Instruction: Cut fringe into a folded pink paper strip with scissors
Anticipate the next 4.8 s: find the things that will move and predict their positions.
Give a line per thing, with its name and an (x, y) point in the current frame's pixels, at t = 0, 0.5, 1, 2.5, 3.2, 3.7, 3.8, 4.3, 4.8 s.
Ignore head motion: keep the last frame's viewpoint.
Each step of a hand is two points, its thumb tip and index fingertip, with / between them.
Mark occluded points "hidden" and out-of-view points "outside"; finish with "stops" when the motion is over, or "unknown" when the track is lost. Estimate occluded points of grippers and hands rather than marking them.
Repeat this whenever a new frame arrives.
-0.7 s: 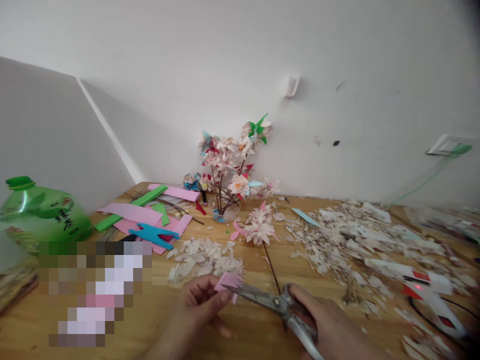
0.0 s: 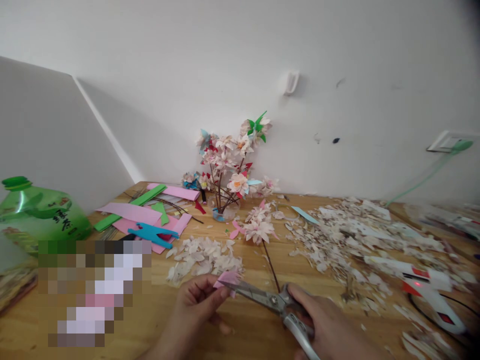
right hand: outside/(288, 315) outside/(290, 315) outside/(281, 293) outside/(283, 305) outside/(293, 318) outside/(287, 308) outside/(288, 311) outside/(292, 319) outside/(293, 320)

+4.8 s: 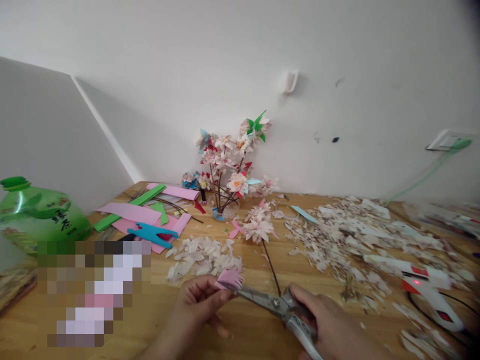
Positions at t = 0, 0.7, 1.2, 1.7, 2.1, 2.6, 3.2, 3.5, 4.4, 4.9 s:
right hand: outside/(293, 319) outside/(287, 306) outside/(284, 302) outside/(287, 313) outside/(290, 315) outside/(291, 315) outside/(282, 289) outside/(285, 304) outside/(293, 316) outside/(288, 308)

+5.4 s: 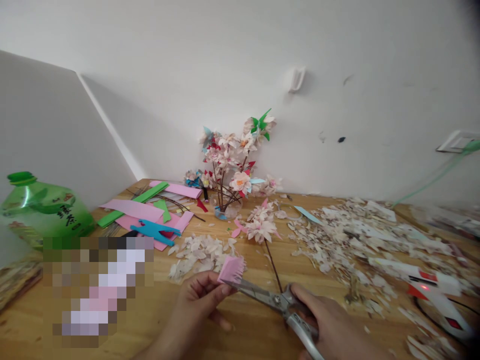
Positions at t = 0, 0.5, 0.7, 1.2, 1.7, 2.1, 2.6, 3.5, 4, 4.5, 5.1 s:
left hand: (235, 287)/(233, 291) (232, 285)/(230, 290) (234, 286)/(230, 291) (233, 284)/(233, 286) (233, 282)/(231, 283) (235, 283)/(233, 285) (231, 278)/(229, 280) stops
right hand: outside/(289, 314) outside/(294, 315) outside/(294, 316) (295, 359)/(294, 316) (293, 359)/(295, 314) outside/(297, 317) outside/(290, 306) outside/(288, 312) outside/(292, 317) outside/(294, 319) outside/(287, 308)

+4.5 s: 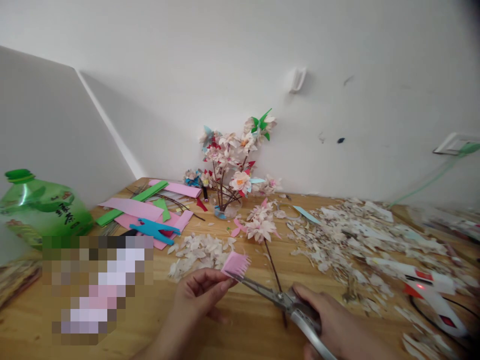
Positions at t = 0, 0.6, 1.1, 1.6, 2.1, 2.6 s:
folded pink paper strip: (235, 265) (236, 268) (227, 260) stops
silver metal scissors: (281, 299) (281, 301) (272, 294) (268, 298) stops
left hand: (232, 281)/(230, 280) (230, 280)/(230, 282) (225, 273)/(224, 274) stops
right hand: outside/(293, 317) outside/(286, 306) (292, 356)/(284, 303) outside/(279, 311) outside/(280, 314) (281, 354)/(284, 319)

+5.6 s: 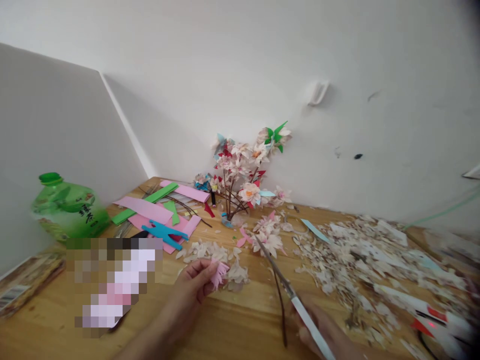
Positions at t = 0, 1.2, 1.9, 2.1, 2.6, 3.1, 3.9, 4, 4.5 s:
folded pink paper strip: (219, 275) (221, 285) (223, 285) (223, 285) (224, 288) (224, 289) (227, 292) stops
silver metal scissors: (289, 289) (281, 309) (279, 308) (279, 308) (281, 308) (282, 307) (285, 309) stops
left hand: (217, 263)/(220, 270) (219, 274)/(218, 283) (224, 273)/(217, 282) (224, 274)/(218, 283) (225, 275)/(217, 285) (227, 277)/(218, 285) (228, 279)/(221, 288) stops
right hand: (291, 319)/(288, 303) (296, 329)/(301, 318) (290, 332)/(299, 317) (289, 337)/(297, 316) (299, 326)/(301, 319) (300, 323)/(305, 318) (305, 322)/(309, 316) (305, 322)/(311, 316) (304, 318)/(312, 316)

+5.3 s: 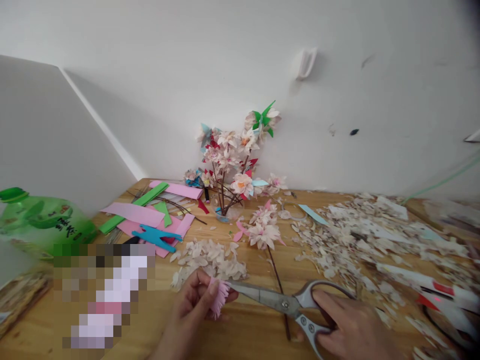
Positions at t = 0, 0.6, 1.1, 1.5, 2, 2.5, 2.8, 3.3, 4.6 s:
right hand: (312, 312)/(315, 310) (312, 314)/(316, 312) (304, 319)/(310, 310) (307, 312)/(314, 307) (308, 314)/(313, 307) (308, 315)/(312, 307) (307, 313)/(313, 307) (300, 317)/(311, 307) (304, 314)/(315, 314)

